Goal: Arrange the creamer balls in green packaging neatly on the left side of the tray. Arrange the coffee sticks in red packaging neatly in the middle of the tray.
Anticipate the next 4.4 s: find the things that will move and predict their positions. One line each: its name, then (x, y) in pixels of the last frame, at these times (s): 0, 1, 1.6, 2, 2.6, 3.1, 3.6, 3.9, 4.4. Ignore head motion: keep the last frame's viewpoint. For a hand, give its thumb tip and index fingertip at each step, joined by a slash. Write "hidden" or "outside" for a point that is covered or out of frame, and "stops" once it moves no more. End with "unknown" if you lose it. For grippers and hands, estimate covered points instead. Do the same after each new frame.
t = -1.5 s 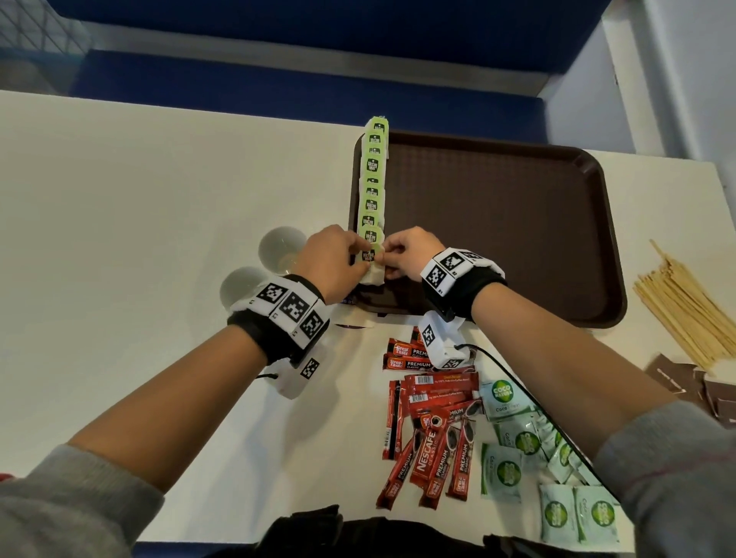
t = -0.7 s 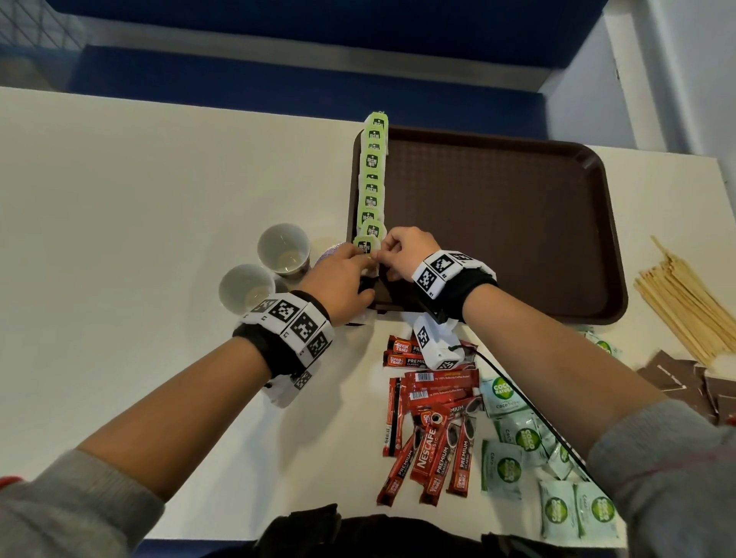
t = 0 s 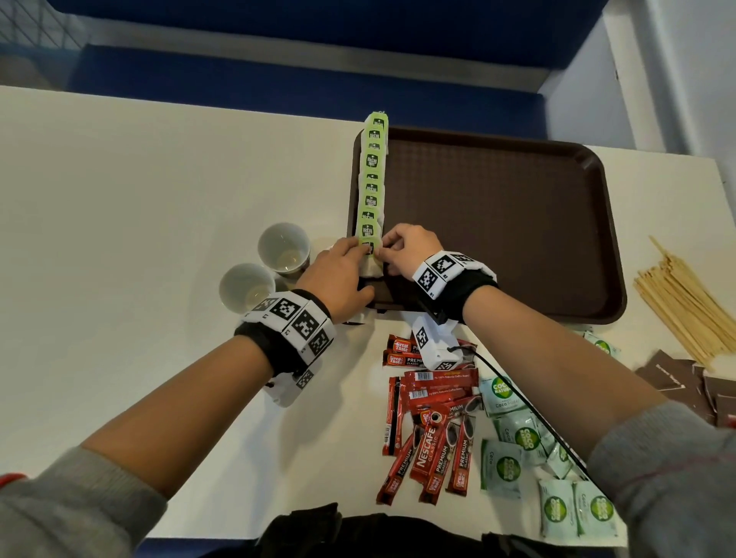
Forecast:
bunch of red coffee sticks: (428, 382) (428, 382) (421, 374) (410, 353) (405, 324) (395, 281) (388, 259) (368, 241) (416, 250)
red Nescafe coffee stick: (427, 448) (427, 448) (427, 448) (423, 413) (417, 387) stops
left hand: (373, 286)/(367, 241) (401, 339)/(397, 306) (427, 452)/(404, 352) (408, 421)/(394, 331) (384, 394)/(381, 372) (388, 260)/(382, 279) (398, 236)/(392, 239) (366, 226)/(371, 223) (434, 233)/(434, 248)
right hand: (374, 249)/(380, 245) (408, 323)/(405, 300) (423, 401)/(417, 321) (419, 369)/(420, 326) (418, 344)/(424, 320) (403, 311)/(411, 286) (397, 298)/(403, 258) (427, 261)/(428, 236) (410, 208)/(404, 217)

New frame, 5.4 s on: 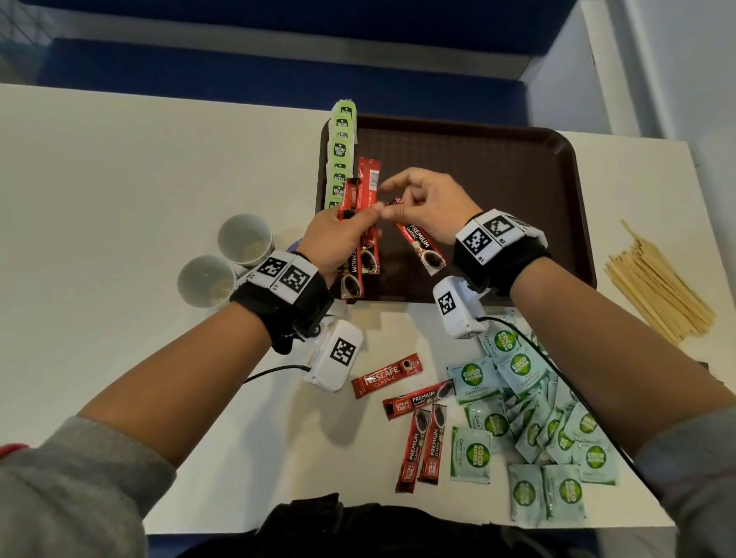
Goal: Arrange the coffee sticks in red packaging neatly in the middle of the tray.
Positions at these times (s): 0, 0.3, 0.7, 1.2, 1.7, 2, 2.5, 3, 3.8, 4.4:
bunch of red coffee sticks: (359, 219) (361, 218) (343, 211) (344, 170) (340, 158) (344, 155) (343, 156) (350, 165) (343, 180) (349, 183)
red Premium coffee stick: (419, 239) (414, 247) (395, 203) (393, 159) (388, 148) (385, 141) (381, 134) (382, 129) (383, 120) (383, 120)
red Premium coffee stick: hidden hidden hidden hidden hidden hidden hidden (357, 136) (386, 150) (390, 149)
left hand: (383, 202)/(382, 215) (387, 211)/(384, 218) (361, 192)/(362, 199) (362, 152)/(361, 161) (360, 143)/(358, 151) (363, 140)/(362, 148) (363, 142)/(361, 152) (377, 147)/(364, 160) (377, 144)/(370, 163) (380, 166)/(374, 161)
right hand: (378, 210)/(380, 191) (374, 229)/(377, 189) (401, 212)/(395, 197) (404, 163)/(398, 150) (394, 156)/(396, 137) (393, 147)/(391, 134) (394, 141)/(388, 124) (356, 108)/(358, 117) (398, 133)/(398, 114) (386, 143)/(404, 103)

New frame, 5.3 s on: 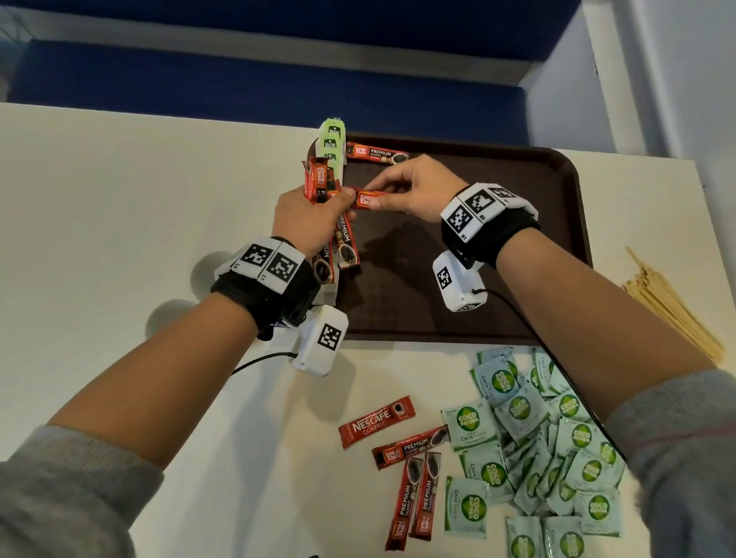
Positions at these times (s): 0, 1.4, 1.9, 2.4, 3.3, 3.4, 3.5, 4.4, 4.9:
bunch of red coffee sticks: (330, 213) (327, 196) (323, 200) (327, 200) (327, 214) (325, 213) (324, 213) (314, 211) (320, 201)
red Premium coffee stick: (375, 200) (375, 178) (372, 167) (366, 166) (376, 167) stops
red Premium coffee stick: hidden hidden hidden hidden (355, 222) (357, 216) (358, 212) (382, 187) (382, 187)
left hand: (351, 185)/(350, 190) (352, 169)/(351, 171) (349, 172)/(349, 173) (353, 174)/(351, 175) (358, 168)/(356, 185) (352, 169)/(353, 183) (350, 169)/(349, 180) (337, 180)/(337, 183) (345, 176)/(347, 184)
right hand: (368, 202)/(361, 194) (387, 181)/(386, 171) (392, 172)/(384, 159) (370, 170)/(370, 162) (358, 229)/(361, 218) (362, 222)/(362, 213) (367, 217)/(364, 208) (411, 185)/(401, 177) (405, 184)/(408, 175)

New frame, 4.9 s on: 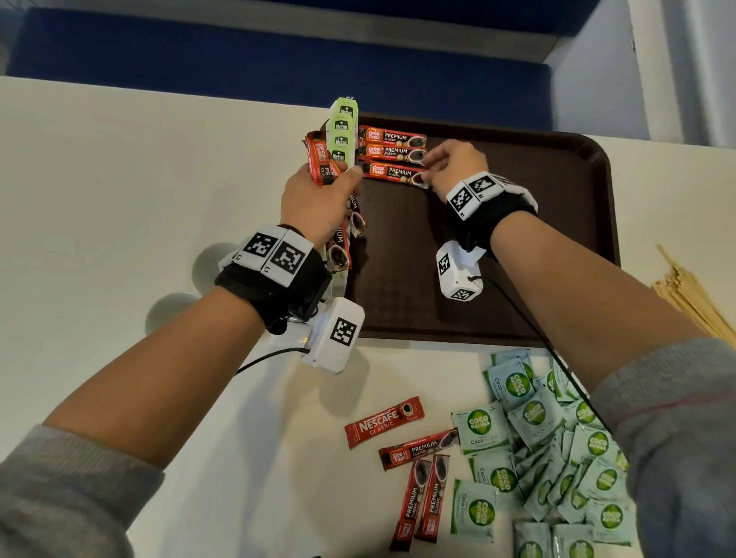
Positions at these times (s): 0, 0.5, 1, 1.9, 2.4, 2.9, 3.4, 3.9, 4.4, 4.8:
bunch of red coffee sticks: (330, 190) (328, 190) (328, 191) (322, 192) (321, 192) (323, 190) (324, 190) (324, 187) (324, 186) (350, 207)
red Premium coffee stick: hidden hidden hidden (374, 189) (389, 173) (395, 185) (383, 185) (372, 182) (376, 181) hidden
left hand: (358, 163)/(359, 172) (359, 163)/(359, 169) (359, 164)/(359, 172) (353, 161)/(352, 172) (348, 176)/(345, 177) (351, 177)/(342, 177) (355, 178)/(345, 178) (356, 175)/(347, 175) (357, 177)/(348, 176) (375, 197)/(377, 194)
right hand: (421, 171)/(424, 161) (402, 176)/(404, 159) (400, 174)/(403, 154) (387, 203)/(388, 192) (409, 177)/(407, 168) (420, 182)/(415, 175) (396, 191)/(398, 179) (379, 180)/(377, 171) (379, 180)/(382, 172) (362, 150)/(359, 153)

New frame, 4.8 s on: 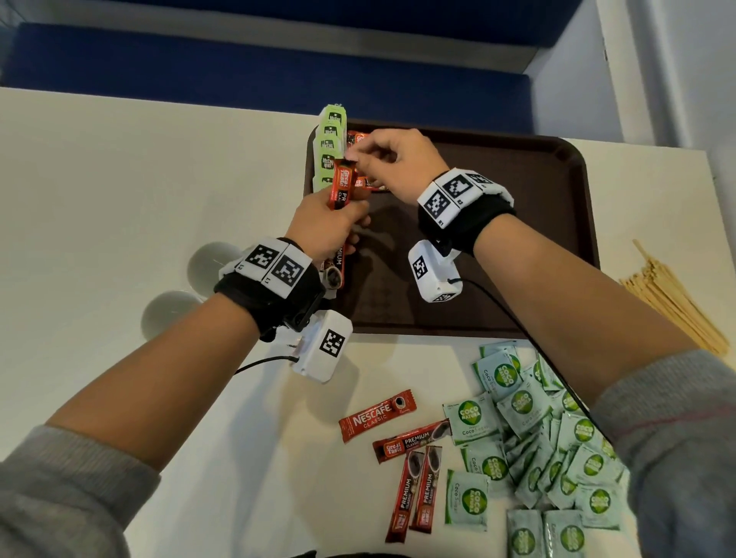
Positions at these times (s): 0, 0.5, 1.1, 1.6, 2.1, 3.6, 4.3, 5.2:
bunch of red coffee sticks: (340, 207) (348, 219) (336, 193) (325, 192) (323, 187) (337, 211) (312, 197) (315, 199)
red Premium coffee stick: (343, 188) (353, 200) (392, 230) (377, 200) stops
red Premium coffee stick: hidden hidden hidden hidden hidden (340, 197) (376, 219) (373, 218)
left hand: (364, 198)/(365, 195) (383, 214)/(372, 213) (367, 182)/(365, 203) (346, 194)/(352, 204) (345, 182)/(348, 192) (361, 204)/(360, 213) (337, 192)/(339, 197) (341, 192)/(344, 202)
right hand: (350, 153)/(348, 156) (357, 174)/(358, 174) (367, 190)/(364, 179) (381, 201)/(372, 190) (378, 205)/(372, 197) (334, 180)/(338, 173) (389, 204)/(397, 197) (380, 219)/(380, 204)

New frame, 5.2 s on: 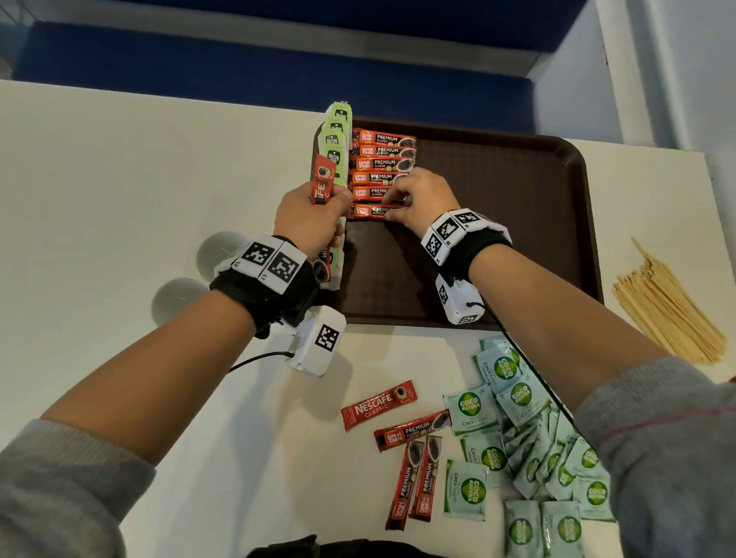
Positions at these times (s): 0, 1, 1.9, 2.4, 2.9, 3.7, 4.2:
bunch of red coffee sticks: (322, 191) (341, 235) hidden hidden hidden hidden hidden
red Nescafe coffee stick: (322, 186) (353, 201) (385, 230) (373, 228) (371, 225) (385, 231) (385, 231)
red Premium coffee stick: hidden hidden hidden hidden hidden (330, 254) (351, 242)
left hand: (347, 185)/(349, 195) (371, 208)/(372, 214) (347, 193)/(345, 191) (349, 194)/(347, 195) (350, 195)/(349, 196) (321, 159)/(346, 181) (369, 205)/(363, 197)
right hand: (383, 214)/(384, 199) (350, 190)/(354, 184) (403, 228)/(398, 219) (380, 229)/(380, 211) (379, 232)/(379, 217) (340, 219)/(344, 217) (365, 224)/(359, 203)

